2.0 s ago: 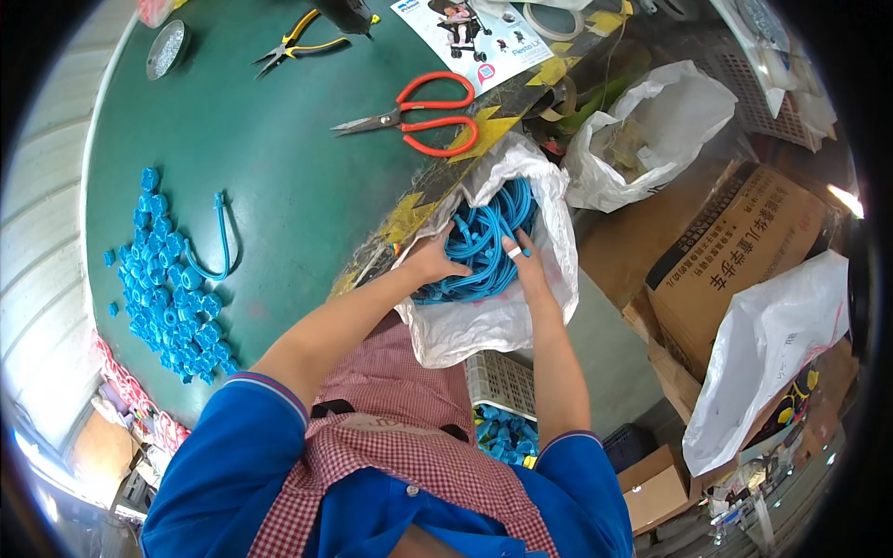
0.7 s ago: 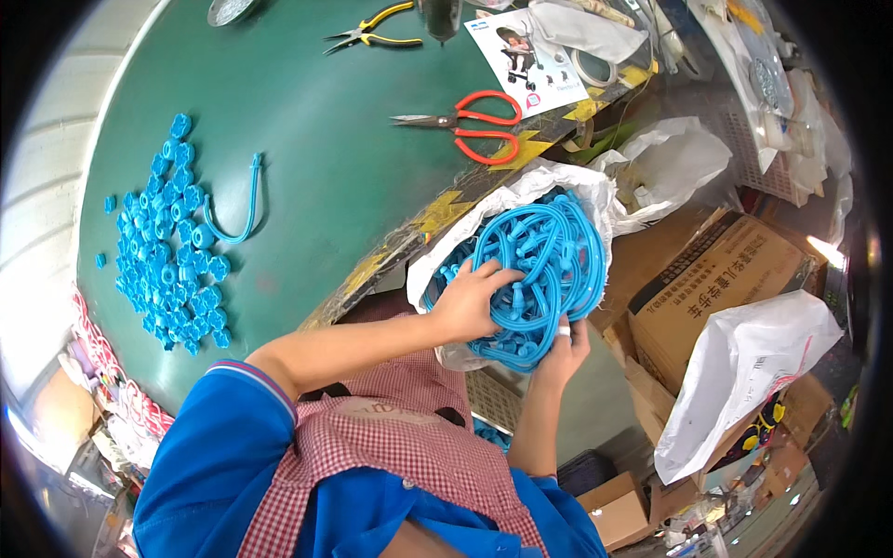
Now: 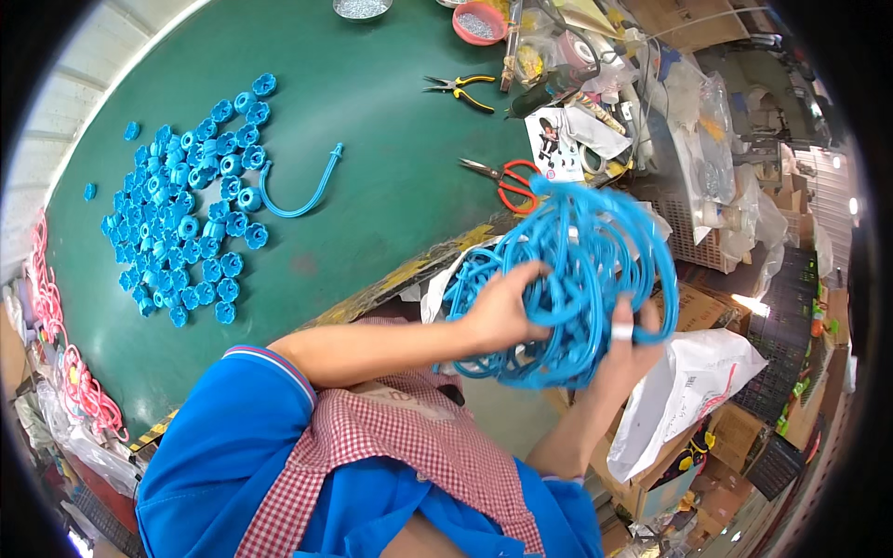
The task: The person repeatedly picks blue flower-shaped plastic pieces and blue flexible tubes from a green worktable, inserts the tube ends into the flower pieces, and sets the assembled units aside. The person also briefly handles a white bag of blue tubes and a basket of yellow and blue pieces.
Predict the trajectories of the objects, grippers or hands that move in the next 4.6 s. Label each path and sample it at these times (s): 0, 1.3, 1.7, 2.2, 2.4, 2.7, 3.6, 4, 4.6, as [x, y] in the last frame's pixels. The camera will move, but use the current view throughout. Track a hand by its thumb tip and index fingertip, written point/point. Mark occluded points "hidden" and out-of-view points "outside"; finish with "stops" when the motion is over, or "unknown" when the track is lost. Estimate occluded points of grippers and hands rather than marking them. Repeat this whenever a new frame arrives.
bundle of blue tubes: [579, 286] [395, 142] [395, 142] [389, 125] [384, 111] [361, 77] [345, 91] stops
smaller bunch of blue tubes: [474, 286] [449, 279] [444, 165] hidden hidden hidden hidden hidden hidden
pile of blue flower pieces: [188, 209] [188, 209] [188, 209] [188, 209] [188, 209] [190, 221] [186, 199] [160, 223] [160, 223]
blue flower piece: hidden hidden hidden hidden hidden hidden hidden [213, 237] [213, 258]
curved blue tube: hidden hidden hidden hidden hidden hidden [287, 213] [320, 207] [270, 265]
left hand: [542, 331]/[543, 272] [418, 286]/[437, 276] [404, 134]/[419, 119] [306, 121]/[315, 90] [258, 161]/[262, 124] [227, 321]/[206, 295] [188, 241]/[176, 220] [210, 252]/[203, 231] [232, 260]/[223, 233]
right hand: [615, 299]/[618, 293] [468, 263]/[471, 265] [466, 72]/[471, 62] [403, 191]/[440, 145] [365, 164]/[419, 114] [351, 102]/[395, 53] [242, 267]/[214, 264] [336, 180]/[363, 162] [286, 209]/[294, 201]

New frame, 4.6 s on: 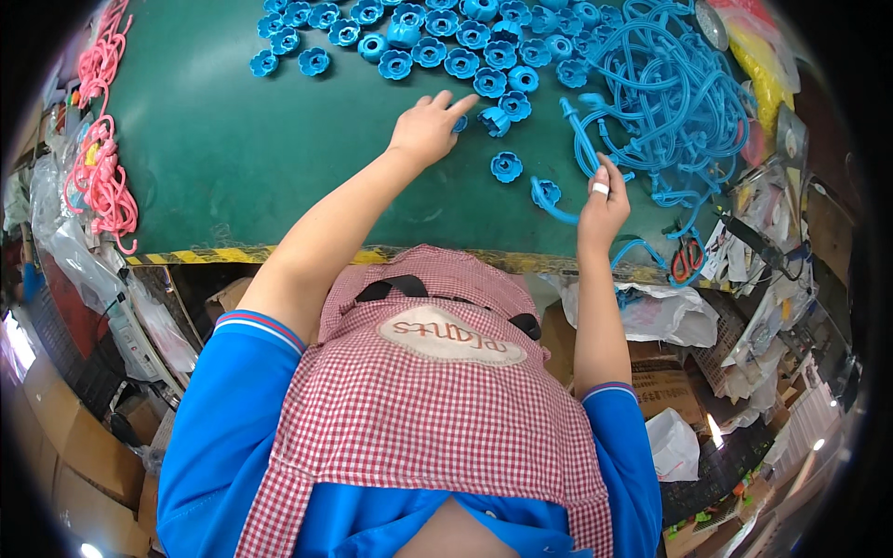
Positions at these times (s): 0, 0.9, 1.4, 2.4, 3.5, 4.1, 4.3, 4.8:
blue flower piece: [458, 124] [375, 187] stops
curved blue tube: [579, 216] [468, 226] stops
blue flower piece: [507, 167] [507, 164] [463, 177] [388, 195] [388, 195] hidden hidden hidden
curved blue tube: hidden [578, 138] [568, 213] [313, 201] stops
blue flower piece: [547, 193] [547, 193] [547, 193] [545, 188] [454, 170] [381, 148] stops
curved blue tube: [636, 244] [636, 244] [636, 244] [610, 247] [529, 230] [453, 204] stops
blue flower piece: [495, 121] [495, 121] [495, 121] [495, 121] [495, 121] [471, 132] [469, 161] [413, 166]
curved blue tube: hidden hidden [607, 179] [607, 179] [607, 179] [598, 186] [588, 189] [520, 183]
left hand: [453, 133]/[466, 100] [493, 186]/[515, 170] [468, 148]/[476, 161] [529, 205]/[542, 197] [466, 160]/[460, 163] [472, 140]/[480, 118] [476, 133]/[480, 126] [436, 159]/[440, 148]
right hand: [601, 168]/[598, 159] [570, 155]/[583, 142] [593, 225]/[569, 227] [604, 243]/[629, 237] [533, 199]/[525, 193] [587, 202]/[576, 204] [619, 217]/[593, 243] [566, 185]/[554, 182]

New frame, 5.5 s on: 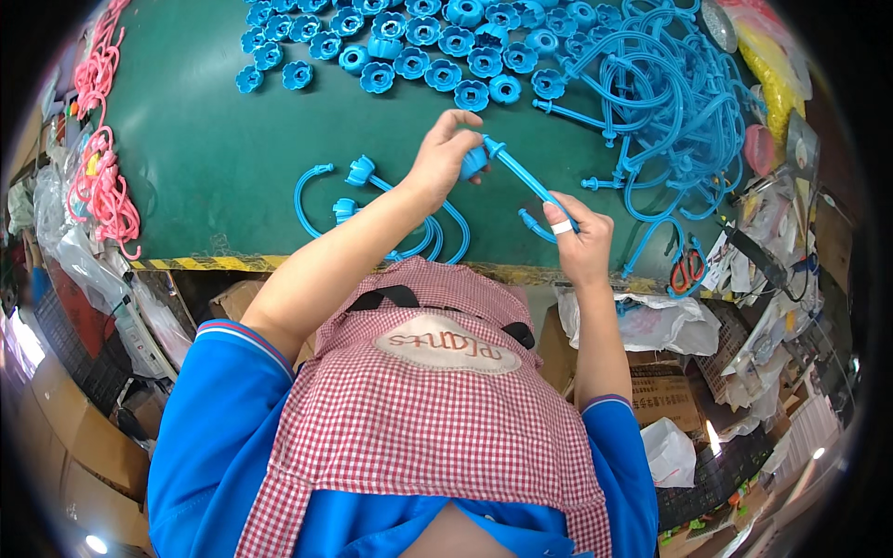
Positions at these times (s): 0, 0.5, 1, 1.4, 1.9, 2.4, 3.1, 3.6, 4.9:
blue flower piece: [473, 159] [411, 159] [405, 166] [400, 173] hidden hidden hidden hidden hidden
curved blue tube: [547, 198] [461, 209] [460, 227] [460, 227] [460, 227] [460, 227] hidden hidden hidden
blue flower piece: [472, 95] [472, 95] [468, 134] [470, 176] [382, 174] [382, 174] [382, 174] [382, 174] hidden
curved blue tube: hidden hidden [553, 182] [537, 208] [489, 208] [489, 208] [489, 208] [489, 208] hidden
blue flower piece: hidden [507, 126] [507, 126] [507, 126] [507, 126] [472, 157] [412, 148] [412, 148] hidden
curved blue tube: hidden hidden hidden [565, 144] [568, 146] [546, 183] [470, 202] [470, 202] hidden
blue flower piece: [505, 89] [505, 89] [505, 89] [505, 89] [505, 89] [505, 89] [486, 96] [501, 149] [477, 170]
curved blue tube: hidden hidden hidden hidden hidden hidden [621, 106] [667, 162] [493, 222]
left hand: [476, 130]/[477, 124] [442, 150]/[441, 150] [469, 124]/[467, 126] [477, 148]/[486, 158] [464, 152]/[473, 141] [481, 129]/[476, 136] [489, 124]/[496, 104] [514, 125]/[500, 138] [452, 107]/[446, 95]
right hand: [549, 204]/[551, 197] [536, 159]/[539, 146] [532, 183]/[535, 161] [515, 197]/[529, 187] [533, 179]/[534, 164] [523, 181]/[528, 166] [617, 118]/[607, 121] [684, 190]/[636, 209] [529, 155]/[532, 150]

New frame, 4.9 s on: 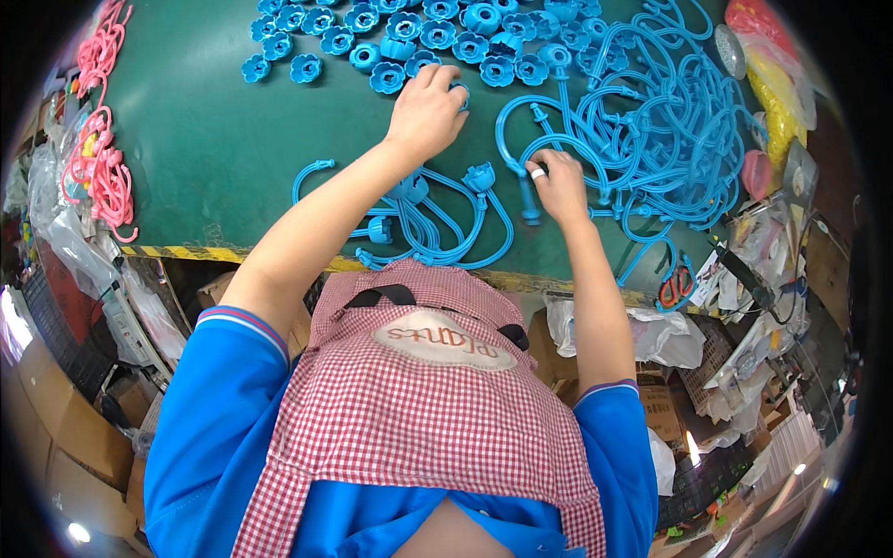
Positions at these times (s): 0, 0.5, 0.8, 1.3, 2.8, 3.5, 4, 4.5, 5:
blue flower piece: [455, 92] [440, 158] [444, 163] [419, 167] hidden hidden hidden hidden hidden
curved blue tube: [537, 146] [538, 171] [546, 203] [521, 213] hidden hidden hidden hidden hidden
blue flower piece: hidden hidden hidden hidden [425, 71] [497, 187] [402, 159] hidden hidden
curved blue tube: [523, 100] [523, 100] [523, 100] [523, 100] [557, 102] [661, 152] [455, 212] hidden hidden
blue flower piece: hidden hidden hidden hidden hidden [402, 74] [402, 74] [434, 128] [403, 164]
curved blue tube: hidden hidden hidden hidden hidden [532, 141] [541, 169] [519, 181] [499, 198]
left hand: [460, 112]/[456, 101] [449, 133]/[448, 131] [445, 127]/[455, 137] [456, 147]/[453, 167] [419, 89]/[417, 82] [498, 149]/[508, 153] [403, 148]/[404, 132] [442, 94]/[441, 98] [428, 135]/[430, 150]
right hand: [531, 166]/[535, 161] [547, 174]/[537, 167] [538, 201]/[544, 190] [512, 211]/[505, 209] [571, 145]/[586, 132] [619, 156]/[580, 197] [547, 168]/[553, 156] [525, 193]/[532, 186] [508, 195]/[487, 211]

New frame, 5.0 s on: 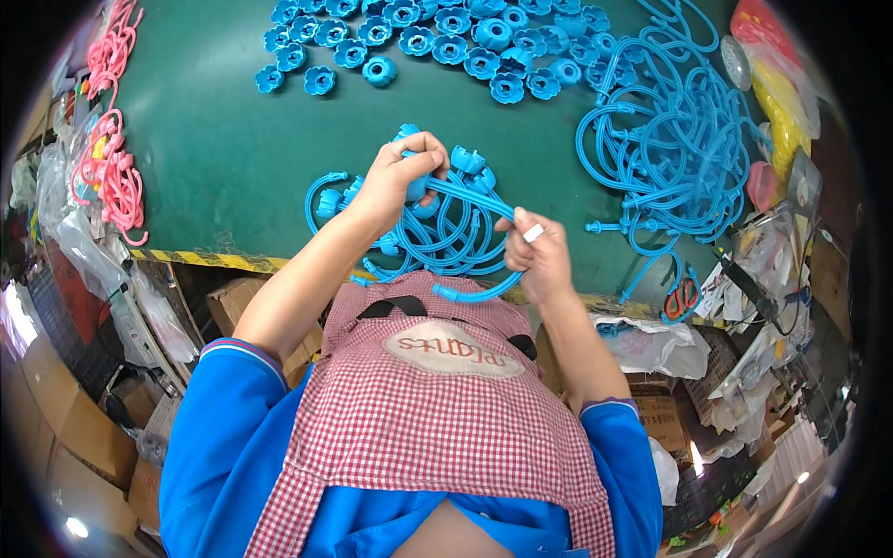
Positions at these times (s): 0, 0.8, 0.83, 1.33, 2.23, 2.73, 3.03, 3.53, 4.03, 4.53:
blue flower piece: [378, 71] [402, 92] [408, 99] [428, 161] hidden hidden hidden hidden hidden hidden
curved blue tube: hidden [576, 197] [571, 201] [593, 219] hidden hidden hidden hidden hidden hidden
blue flower piece: hidden hidden hidden hidden [356, 103] [438, 169] hidden hidden hidden hidden
curved blue tube: hidden hidden hidden hidden [600, 144] [546, 214] [515, 229] hidden hidden hidden
blue flower piece: hidden hidden hidden [506, 88] [506, 88] [506, 88] [506, 88] [502, 123] [492, 182] hidden
curved blue tube: hidden hidden hidden hidden hidden hidden [607, 163] [658, 184] [541, 220] hidden
left hand: [440, 153]/[442, 167] [423, 99]/[409, 85] [440, 96]/[419, 91] [442, 120]/[456, 137] [362, 105]/[358, 91] [450, 130]/[453, 150] [450, 125]/[450, 121] [506, 117]/[493, 113] [502, 153]/[505, 166] [409, 83]/[409, 66]
right hand: [518, 212]/[497, 227] [661, 180]/[631, 205] [663, 183]/[630, 211] [635, 211]/[602, 244] [588, 163]/[592, 155] [568, 211]/[540, 244] [582, 175]/[603, 154] [654, 196]/[659, 177] [518, 212]/[526, 206] [565, 144]/[579, 128]

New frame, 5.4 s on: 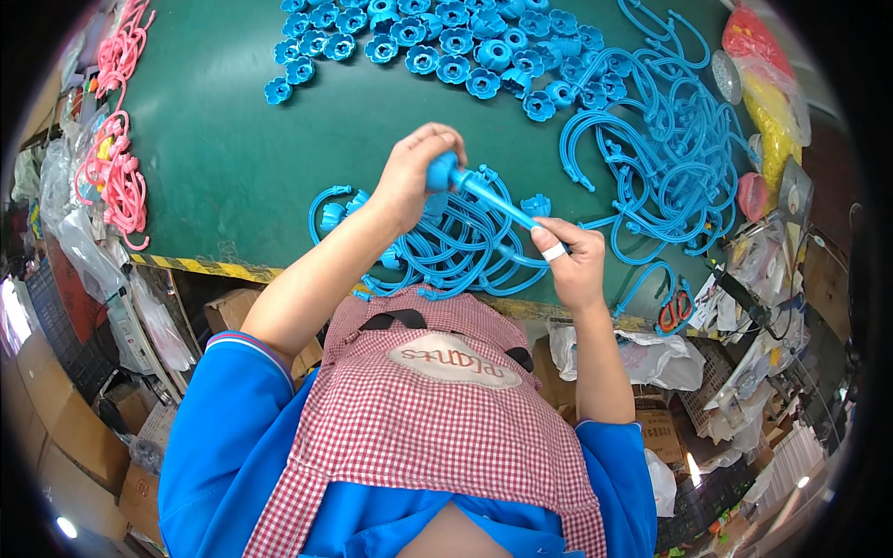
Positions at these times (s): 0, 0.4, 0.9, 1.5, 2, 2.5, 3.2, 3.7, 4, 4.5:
blue flower piece: [483, 84] [483, 84] [480, 121] [454, 142] [423, 170] hidden hidden hidden hidden hidden
curved blue tube: [572, 133] [581, 134] [608, 183] [577, 224] [544, 210] hidden hidden hidden hidden hidden
blue flower piece: hidden hidden [451, 69] [451, 69] [451, 69] [451, 69] [446, 122] [452, 148] [425, 164] hidden
curved blue tube: hidden hidden [551, 118] [551, 118] [551, 118] [545, 121] [619, 159] [576, 217] [548, 192] hidden
left hand: [457, 136]/[461, 150] [461, 141]/[439, 153] [485, 105]/[481, 108] [463, 102]/[472, 121] [432, 132]/[435, 151] [413, 185]/[402, 175] [444, 125]/[445, 103] [450, 114]/[468, 126] [415, 132]/[433, 141] [419, 92]/[421, 78]
right hand: [534, 228]/[529, 222] [578, 142]/[594, 137] [613, 219]/[599, 201] [619, 250]/[568, 247] [579, 228]/[530, 253] [548, 152]/[547, 150] [605, 202]/[601, 189] [608, 227]/[589, 262] [575, 208]/[551, 251] [611, 134]/[613, 119]

